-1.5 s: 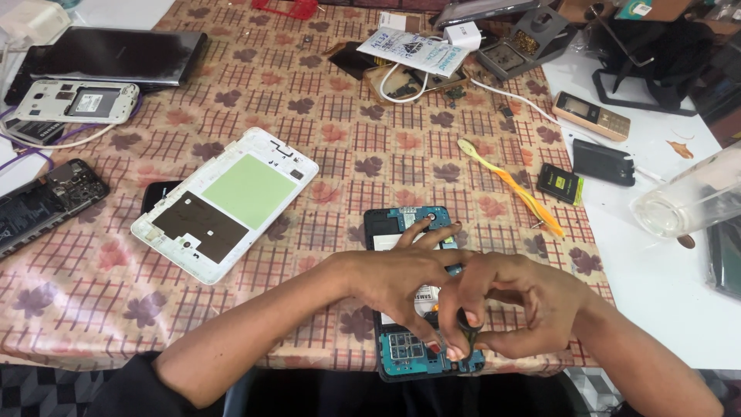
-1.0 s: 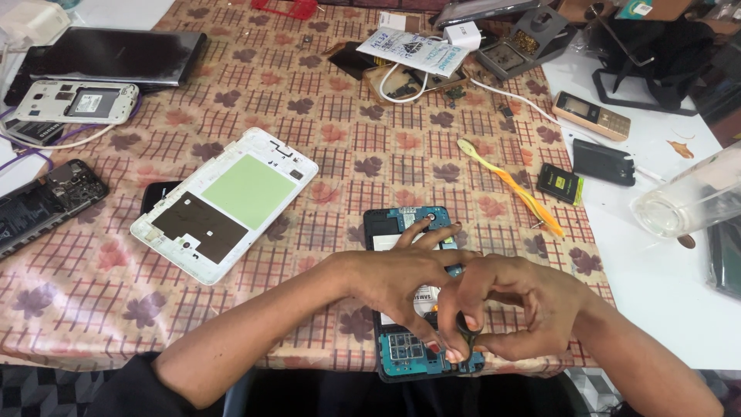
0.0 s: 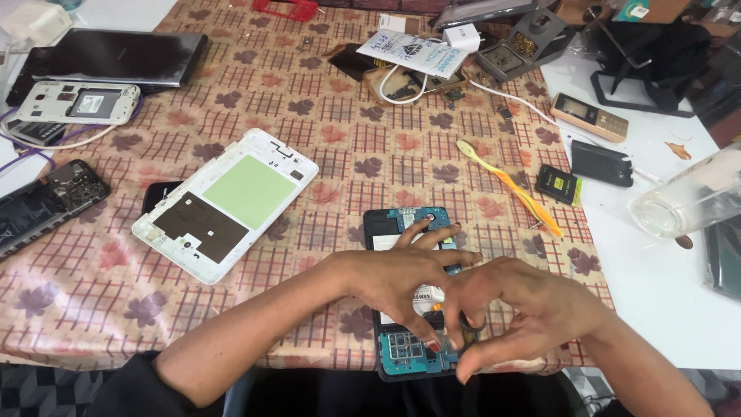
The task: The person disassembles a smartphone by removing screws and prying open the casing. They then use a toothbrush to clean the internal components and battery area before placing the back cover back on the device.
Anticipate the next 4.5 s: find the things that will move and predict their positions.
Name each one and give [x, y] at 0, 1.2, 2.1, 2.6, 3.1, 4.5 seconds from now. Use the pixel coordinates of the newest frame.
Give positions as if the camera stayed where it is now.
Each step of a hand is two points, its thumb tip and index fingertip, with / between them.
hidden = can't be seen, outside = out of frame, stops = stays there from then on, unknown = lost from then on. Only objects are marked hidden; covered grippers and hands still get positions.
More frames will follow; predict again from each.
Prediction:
black and green screwdriver: [469, 330] [480, 341] [474, 340] [470, 340] [484, 348] hidden
left hand: [416, 353]/[455, 323] [420, 353]/[458, 322] [435, 350]/[464, 331] [442, 356]/[453, 336] [438, 353]/[459, 334] [443, 363]/[456, 348]
right hand: [461, 371]/[472, 322] [472, 375]/[486, 325] [480, 399]/[497, 352] [476, 376]/[471, 330] [485, 375]/[495, 350] [509, 358]/[522, 356]

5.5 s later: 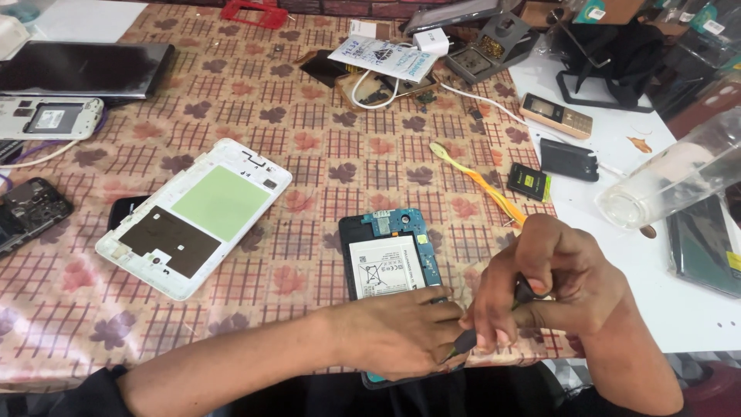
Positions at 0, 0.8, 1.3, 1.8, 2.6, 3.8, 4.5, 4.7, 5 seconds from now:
black and green screwdriver: [496, 316] [495, 303] [499, 295] [500, 273] [462, 213] [491, 190] [482, 190] [471, 192] [459, 205]
left hand: [437, 369]/[451, 345] [449, 379]/[459, 350] [445, 378]/[453, 359] [446, 371]/[451, 358] [418, 263]/[406, 261] [417, 232]/[399, 206] [419, 248]/[408, 207] [424, 268]/[410, 190] [428, 315]/[418, 196]
right hand: [516, 320]/[545, 282] [515, 303]/[550, 259] [523, 293]/[563, 240] [527, 265]/[573, 207] [467, 211]/[508, 160] [501, 186]/[562, 148] [489, 185]/[544, 147] [475, 186]/[517, 142] [458, 205]/[493, 159]

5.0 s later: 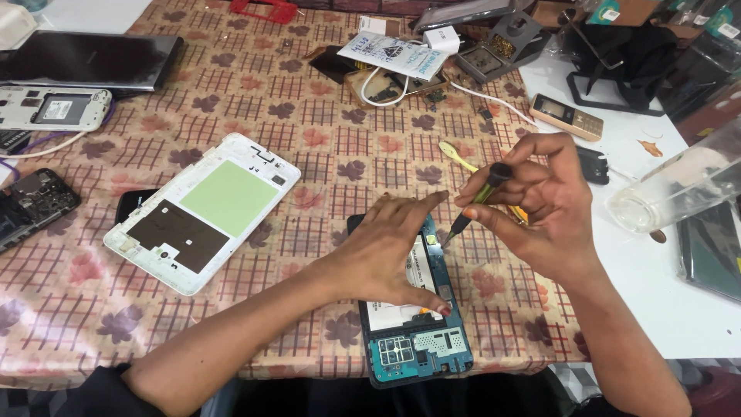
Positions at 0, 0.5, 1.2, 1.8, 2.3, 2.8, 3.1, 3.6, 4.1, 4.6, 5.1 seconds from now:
black and green screwdriver: [476, 205] [462, 185] [461, 184] [446, 173] [449, 174] [455, 175] stops
left hand: [439, 315]/[431, 195] [442, 308]/[419, 182] [443, 306]/[421, 177] [407, 230]/[418, 201] [402, 229]/[412, 214] [406, 227]/[412, 211] [406, 229]/[414, 213] [402, 224]/[414, 212] stops
right hand: [474, 205]/[513, 160] [461, 183]/[498, 158] [461, 180]/[496, 154] [444, 186]/[467, 149] [437, 186]/[469, 146] [433, 182]/[476, 141] [433, 186]/[479, 141] [452, 186]/[487, 138] [458, 177]/[481, 140] [449, 178]/[473, 141] [461, 182]/[483, 144]

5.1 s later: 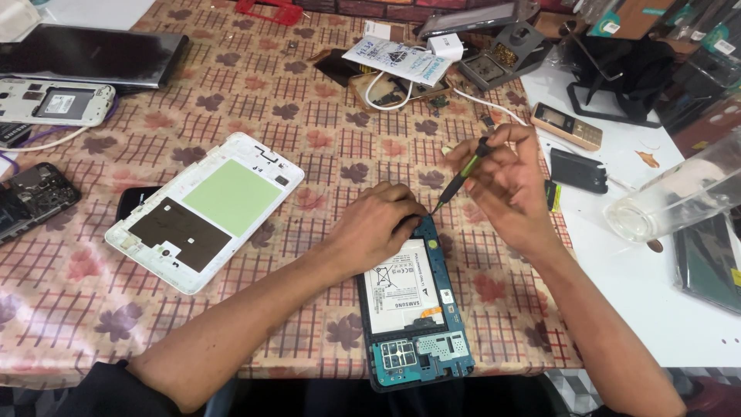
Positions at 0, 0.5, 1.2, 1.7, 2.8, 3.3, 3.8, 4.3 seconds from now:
black and green screwdriver: [461, 177] [460, 179] [476, 173] [480, 170] [478, 168] [486, 169] [490, 168] [477, 173]
left hand: [410, 225]/[417, 216] [412, 223]/[421, 217] [420, 225]/[423, 220] [417, 221]/[423, 213] [420, 214]/[426, 199] [418, 214]/[417, 201] [426, 215]/[433, 190] [423, 223]/[439, 184]
right hand: [466, 188]/[489, 151] [463, 186]/[489, 149] [479, 175]/[515, 138] [485, 174]/[521, 134] [480, 171]/[514, 135] [488, 169]/[529, 133] [492, 168]/[538, 132] [478, 176]/[522, 140]

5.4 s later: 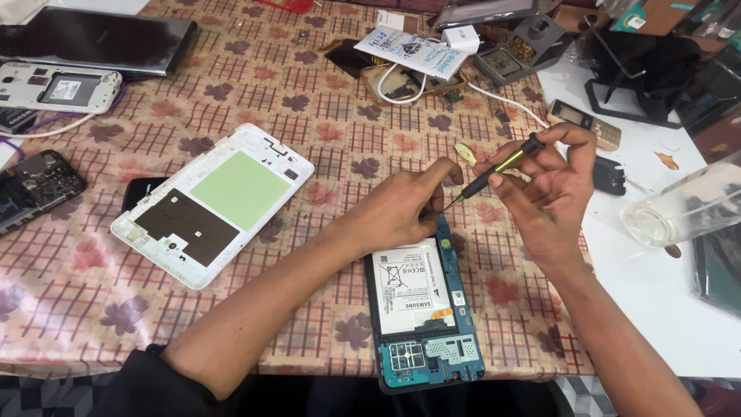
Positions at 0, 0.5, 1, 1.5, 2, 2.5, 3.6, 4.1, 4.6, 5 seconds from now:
black and green screwdriver: [492, 175] [469, 177] [458, 173] [438, 160] [437, 162] [436, 163] [438, 164] [428, 165] [423, 170] [431, 167]
left hand: [430, 221]/[455, 178] [389, 211]/[406, 206] [389, 219]/[400, 210] [386, 221]/[395, 208] [386, 223]/[393, 212] [385, 222]/[394, 212] [384, 221]/[392, 210] [380, 217]/[396, 209] [381, 217]/[389, 211] [385, 226]/[376, 211]
right hand: [494, 176]/[541, 138] [467, 185]/[507, 147] [463, 172]/[503, 136] [441, 155]/[472, 112] [440, 156]/[473, 113] [438, 157]/[471, 116] [440, 159]/[474, 115] [430, 162]/[459, 115] [420, 178]/[449, 135] [431, 162]/[465, 124]

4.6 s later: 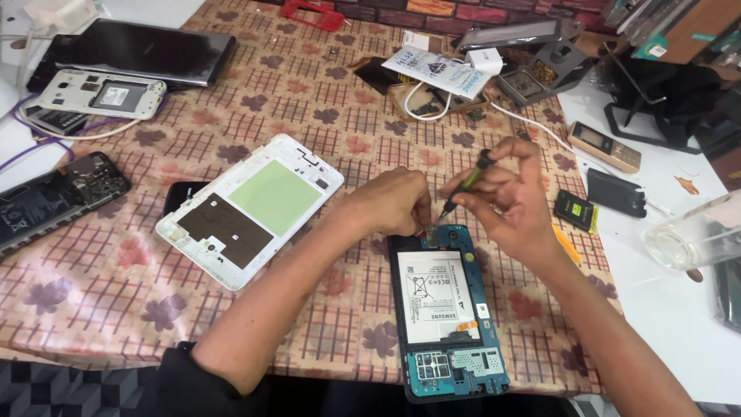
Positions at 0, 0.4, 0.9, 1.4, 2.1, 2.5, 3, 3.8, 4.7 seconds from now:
black and green screwdriver: [463, 188] [468, 184] [441, 189] [490, 183] stops
yellow and orange toothbrush: [564, 243] [564, 243] [564, 243] [518, 198] [483, 232] [477, 232] [489, 232] [472, 228] [503, 234]
left hand: [412, 230]/[420, 224] [416, 239]/[408, 225] [404, 240]/[409, 221] [404, 242]/[404, 214] [396, 240]/[404, 217] [395, 239]/[405, 223] [395, 238]/[401, 221] [396, 239]/[413, 208] [405, 241]/[423, 216]
right hand: [456, 195]/[488, 156] [466, 180]/[502, 145] [435, 211]/[458, 167] [500, 195]/[516, 156] [502, 244]/[482, 227] [491, 243]/[480, 232] [496, 239]/[489, 232] [482, 236]/[472, 232] [515, 242]/[504, 232]

